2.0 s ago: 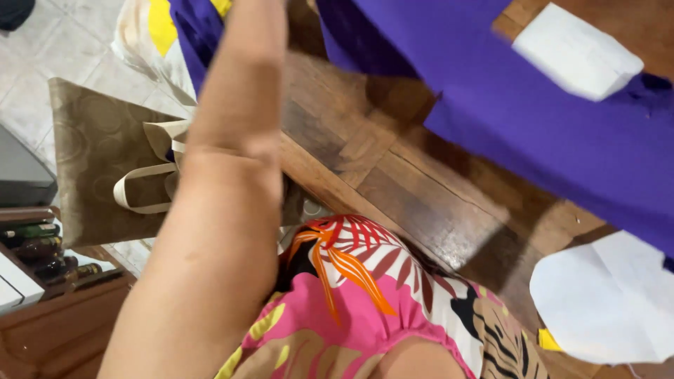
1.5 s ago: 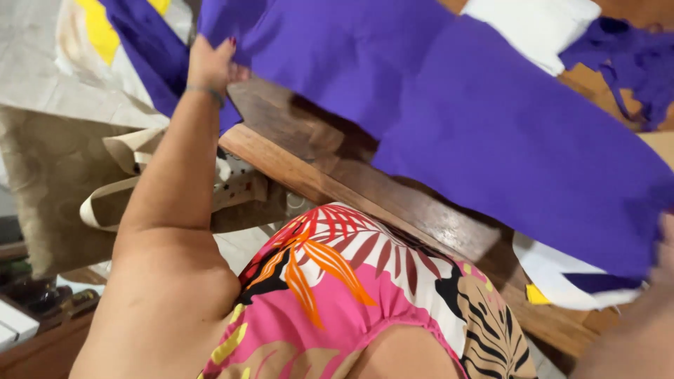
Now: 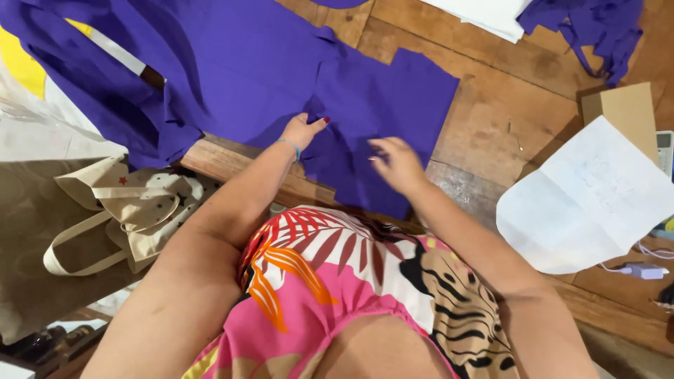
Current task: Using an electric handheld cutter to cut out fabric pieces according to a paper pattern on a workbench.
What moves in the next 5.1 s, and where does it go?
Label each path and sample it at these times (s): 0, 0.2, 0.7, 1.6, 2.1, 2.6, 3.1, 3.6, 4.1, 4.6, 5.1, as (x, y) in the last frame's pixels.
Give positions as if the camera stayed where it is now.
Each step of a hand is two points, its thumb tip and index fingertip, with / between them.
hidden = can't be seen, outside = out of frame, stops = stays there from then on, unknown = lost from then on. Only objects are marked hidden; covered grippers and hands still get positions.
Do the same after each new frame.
large purple fabric: (274, 84) (279, 83) (276, 81) (273, 75) (293, 99) (281, 99) (276, 90) (274, 86) (273, 74) stops
left hand: (326, 116)/(321, 118) (316, 119)/(308, 109) (308, 102)/(301, 98) (312, 75)/(324, 49) (289, 152)/(296, 148) (269, 158)/(274, 161) (293, 163)/(289, 145) (277, 167)/(272, 165) (304, 115)/(294, 96) (336, 128)/(331, 93) (335, 127)/(331, 94)
right hand: (375, 159)/(372, 138) (411, 174)/(412, 152) (397, 196)/(413, 158) (398, 187)/(414, 156) (396, 190)/(413, 157) (397, 194)/(413, 157) (398, 195)/(413, 158) (398, 195)/(413, 158) (410, 176)/(417, 154) (419, 127)/(428, 138) (421, 131)/(432, 140)

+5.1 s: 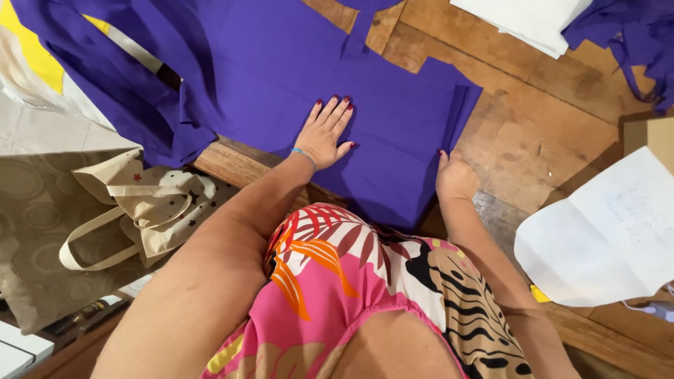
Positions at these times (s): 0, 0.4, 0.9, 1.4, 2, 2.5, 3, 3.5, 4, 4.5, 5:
left hand: (353, 142)/(350, 107) (367, 189)/(382, 159) (372, 215)/(394, 196) (372, 215)/(396, 197) (374, 216)/(394, 196) (372, 217)/(394, 197) (372, 215)/(394, 198) (348, 122)/(351, 90) (351, 122)/(350, 86) (334, 141)/(333, 100) (290, 232)/(290, 206)
right hand: (442, 150)/(453, 159) (449, 125)/(474, 116) (424, 94)/(445, 79) (412, 88)/(424, 78) (410, 88)/(420, 86) (352, 127)/(348, 95) (391, 141)/(402, 111) (454, 147)/(458, 152) (448, 146)/(459, 155) (449, 176)/(460, 170) (455, 255)/(456, 245)

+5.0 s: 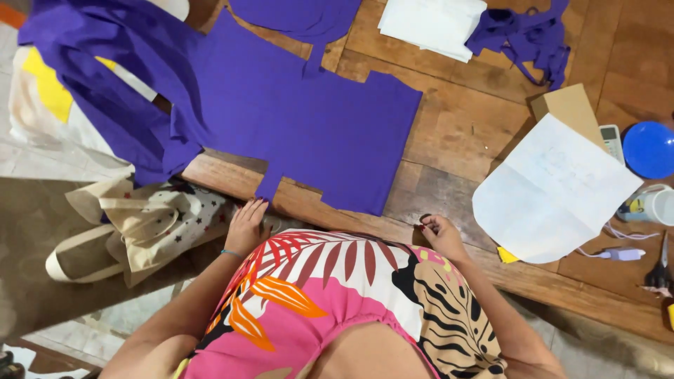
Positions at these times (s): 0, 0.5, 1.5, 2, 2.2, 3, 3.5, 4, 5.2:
rounded white paper pattern: (551, 189) (551, 189) (551, 189) (550, 179) (549, 176) (554, 175) (360, 172) (361, 159) (347, 149)
left hand: (270, 228)/(268, 201) (289, 250)/(286, 232) (301, 330)/(299, 313) (312, 324)/(309, 309) (306, 324)/(302, 307) (254, 299)/(252, 282) (296, 188)/(288, 130) (306, 143)/(301, 141) (289, 127)/(281, 120)
right hand: (423, 228)/(423, 220) (467, 252)/(466, 243) (478, 258)/(480, 252) (541, 235)/(575, 230) (549, 232)/(580, 233) (602, 193)/(604, 183) (362, 202)/(340, 195) (398, 157)/(406, 142) (391, 161)/(398, 169)

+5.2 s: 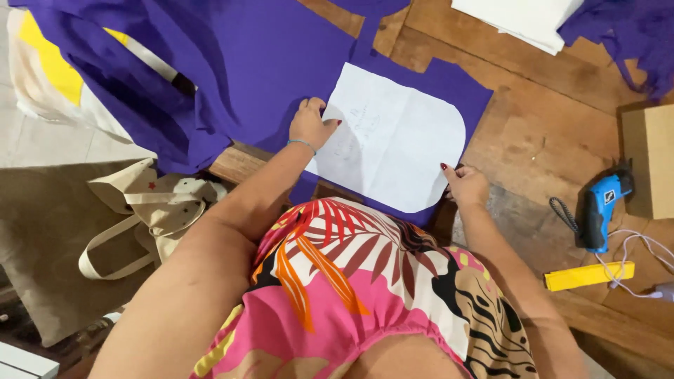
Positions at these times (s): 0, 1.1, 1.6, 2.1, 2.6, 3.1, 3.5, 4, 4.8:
rounded white paper pattern: (390, 139) (394, 141) (392, 140) (380, 132) stops
left hand: (333, 122)/(324, 112) (326, 109)/(321, 105) (330, 115)/(327, 115) (321, 104)/(317, 104) (323, 101)/(315, 98) (321, 105)/(316, 101) (323, 103)/(316, 103) (322, 101)/(313, 102) (308, 148)/(291, 151)
right hand: (445, 168)/(450, 177) (455, 169)/(459, 179) (473, 204)/(484, 195) (472, 221)/(483, 203) (475, 220)/(484, 202) (417, 177)/(433, 150) stops

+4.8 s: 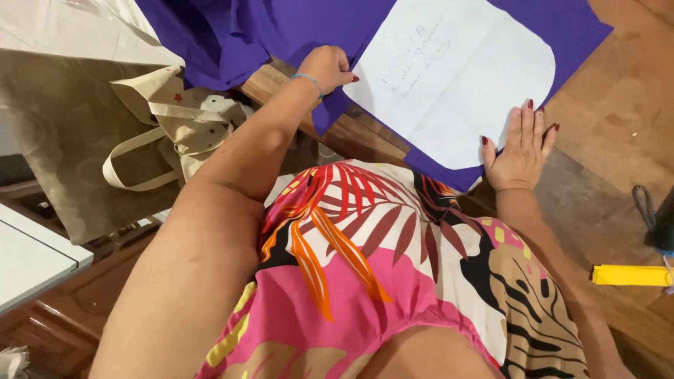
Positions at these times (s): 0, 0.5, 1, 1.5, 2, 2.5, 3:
large purple fabric: (311, 21) (311, 21) (301, 25) (318, 13) outside stops
rounded white paper pattern: (451, 68) (451, 73) (468, 70) (456, 72) (444, 71) stops
left hand: (356, 78)/(336, 79) (354, 67)/(339, 71) (372, 41)/(368, 33) (356, 62)/(349, 56) (361, 44)/(359, 24) (404, 26)/outside (401, 24)/(391, 13)
right hand: (488, 137)/(517, 107) (486, 137)/(516, 107) (487, 137)/(517, 107) (487, 137)/(517, 105) (505, 113)/(526, 95) (524, 85)/(547, 77) (525, 86)/(545, 79)

